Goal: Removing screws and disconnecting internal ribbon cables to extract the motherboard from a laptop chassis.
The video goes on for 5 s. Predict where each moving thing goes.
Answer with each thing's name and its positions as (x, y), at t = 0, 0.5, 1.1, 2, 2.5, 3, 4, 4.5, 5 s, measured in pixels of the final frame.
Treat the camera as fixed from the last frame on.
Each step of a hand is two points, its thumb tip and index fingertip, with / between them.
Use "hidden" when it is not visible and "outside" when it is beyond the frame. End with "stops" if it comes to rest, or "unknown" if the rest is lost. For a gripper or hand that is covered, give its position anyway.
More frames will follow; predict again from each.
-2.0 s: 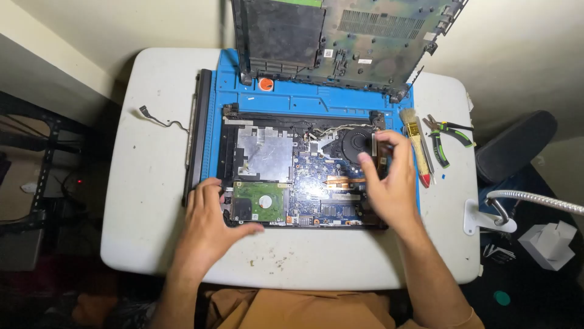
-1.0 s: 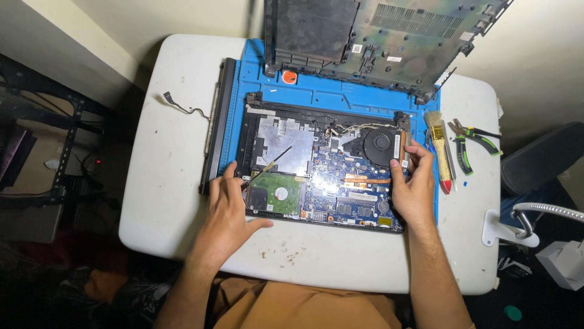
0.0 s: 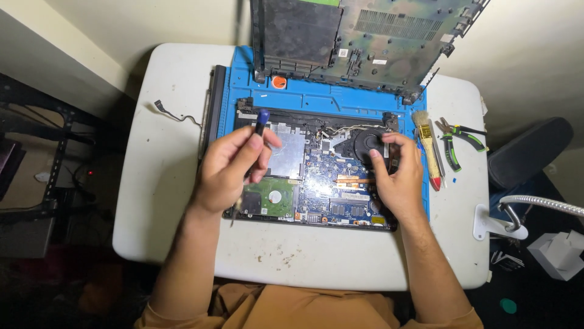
precision screwdriver with blue cap: (250, 163) (251, 156) (249, 158) (252, 159) (251, 157) (273, 149) (346, 134) (368, 142) (393, 152)
thin white laptop cable bundle: (351, 128) (336, 127) (357, 106) (357, 125) stops
left hand: (256, 136)/(277, 141) (243, 122)/(260, 121) (239, 122)/(255, 121) (242, 125)/(259, 123) (242, 127)/(258, 124) (242, 119)/(266, 125) (341, 106)/(339, 142) (393, 151)/(359, 170) (390, 153)/(397, 159)
right hand: (373, 151)/(385, 142) (341, 135)/(338, 129) (359, 115)/(359, 113) (379, 156)/(381, 133) (391, 134)/(386, 131) (381, 147)/(384, 131) (375, 150)/(382, 134) (379, 154)/(383, 135) (380, 153)/(382, 135)

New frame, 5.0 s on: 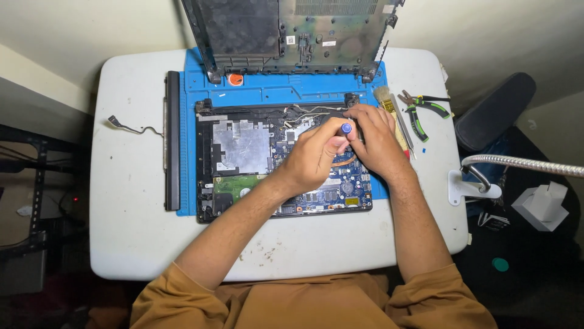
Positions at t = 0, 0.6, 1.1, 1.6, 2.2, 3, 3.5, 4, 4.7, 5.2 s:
left hand: (340, 133)/(351, 138) (344, 132)/(347, 125) (348, 138)/(346, 130) (346, 137)/(339, 130) (340, 141)/(354, 120) (334, 138)/(341, 128) (342, 143)/(343, 135) (344, 146)/(343, 127) (337, 147)/(346, 132) (346, 156)/(335, 138)
right hand: (347, 134)/(346, 116) (326, 140)/(338, 138) (334, 140)/(345, 129) (328, 140)/(353, 122) (333, 142)/(342, 117) (334, 139)/(339, 126) (335, 137)/(338, 127) (336, 144)/(352, 126) (330, 146)/(349, 125) (328, 146)/(344, 127)

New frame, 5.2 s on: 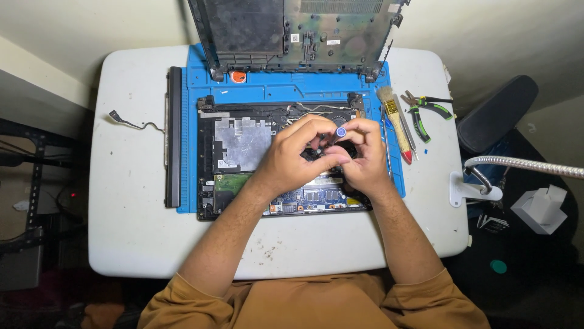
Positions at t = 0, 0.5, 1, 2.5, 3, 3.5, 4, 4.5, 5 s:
precision screwdriver with blue cap: (338, 135) (301, 121) (274, 107) (303, 133) (309, 136) (325, 154) (327, 161) (379, 143) (408, 119)
left hand: (349, 155)/(338, 137) (308, 122)/(309, 116) (261, 96)/(261, 95) (311, 136)/(312, 137) (314, 141)/(315, 144) (317, 160)/(325, 157) (329, 170)/(310, 166) (288, 137)/(282, 137) (342, 183)/(342, 174)
right hand: (330, 145)/(347, 127) (355, 125)/(353, 117) (333, 137)/(338, 130) (334, 136)/(331, 136) (333, 138)/(330, 137) (327, 167)/(330, 132) (313, 165)/(313, 157) (402, 135)/(400, 123) (437, 108)/(446, 100)

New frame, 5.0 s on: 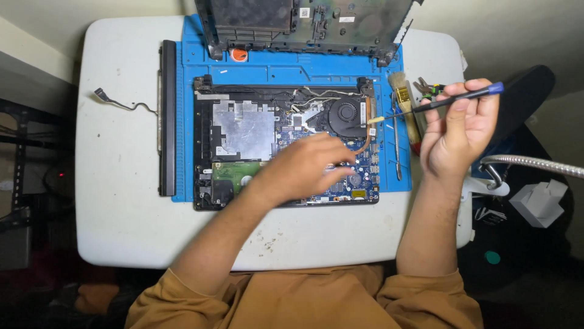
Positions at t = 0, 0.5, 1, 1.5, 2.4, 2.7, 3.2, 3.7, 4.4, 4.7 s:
precision screwdriver with blue cap: (427, 107) (430, 108) (369, 128) (376, 119) (290, 123) (300, 131) (288, 129) (291, 131) (336, 151) (306, 147)
left hand: (352, 173)/(351, 163) (433, 219)/(438, 215) (351, 112)/(336, 107) (288, 87)/(290, 91) (276, 110)/(298, 135) (307, 112)/(315, 121) (308, 112)/(290, 152) (314, 117)/(292, 153) (366, 153)/(318, 169) (324, 129)/(309, 168)
right hand: (461, 96)/(471, 87) (466, 85)/(464, 71) (379, 100)/(379, 86) (396, 97)/(403, 77) (351, 158)/(353, 145) (362, 151)/(353, 150) (364, 149)/(351, 151) (364, 149)/(351, 150) (363, 151)/(349, 152) (360, 150)/(349, 151)

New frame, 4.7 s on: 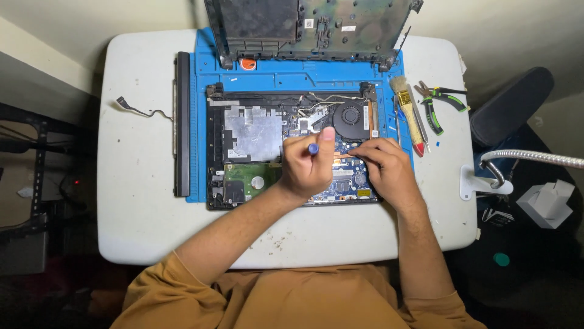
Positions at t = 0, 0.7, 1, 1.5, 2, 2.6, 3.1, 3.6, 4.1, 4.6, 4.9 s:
precision screwdriver with blue cap: (313, 149) (338, 139) (346, 141) hidden hidden hidden hidden hidden (334, 147) (304, 141) (242, 123)
left hand: (329, 132)/(316, 169) (342, 146)/(344, 145) (338, 145)/(343, 154) (325, 160)/(340, 165) (327, 158)/(336, 156) (337, 168)/(332, 169) (305, 158)/(306, 167) (331, 156)/(333, 148) (336, 157)/(326, 148) (318, 151)/(305, 146) (236, 113)/(235, 115)
right hand: (364, 153)/(354, 154) (354, 147)/(356, 120) (334, 143)/(342, 134) (339, 159)/(341, 174) (317, 140)/(350, 170) (328, 148)/(349, 181) (280, 155)/(334, 160) (328, 131)/(354, 160) (370, 129)/(375, 125) (370, 136)/(370, 136) (327, 166)/(331, 162)

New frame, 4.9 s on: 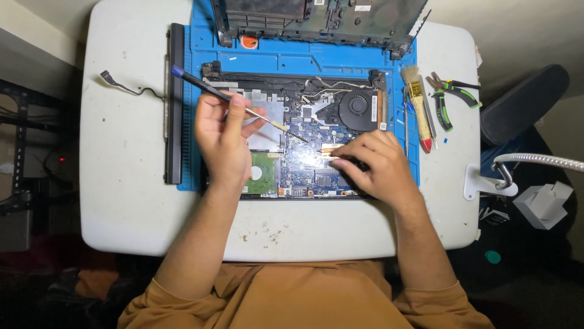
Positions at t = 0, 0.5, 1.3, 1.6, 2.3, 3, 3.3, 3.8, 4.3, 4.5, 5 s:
precision screwdriver with blue cap: (242, 107) (237, 106) (281, 126) (293, 132) (291, 135) (283, 135) (286, 143) (294, 149) (319, 114) (327, 103) (297, 100)
left hand: (236, 96)/(234, 98) (226, 95)/(229, 95) (288, 125)/(290, 119) (299, 132)/(302, 126) (294, 133)/(291, 123) (284, 131)/(268, 132) (291, 140)/(276, 140) (303, 147)/(290, 145) (337, 122)/(329, 109) (342, 110)/(333, 93) (308, 105)/(302, 89)
right hand: (331, 159)/(335, 154) (322, 166)/(318, 160) (335, 144)/(331, 142) (331, 147)/(327, 148) (351, 139)/(345, 140) (358, 133)/(351, 133) (360, 133)/(353, 133) (367, 134)/(360, 134) (342, 138)/(341, 139) (351, 139)/(352, 136) (357, 141)/(360, 139)

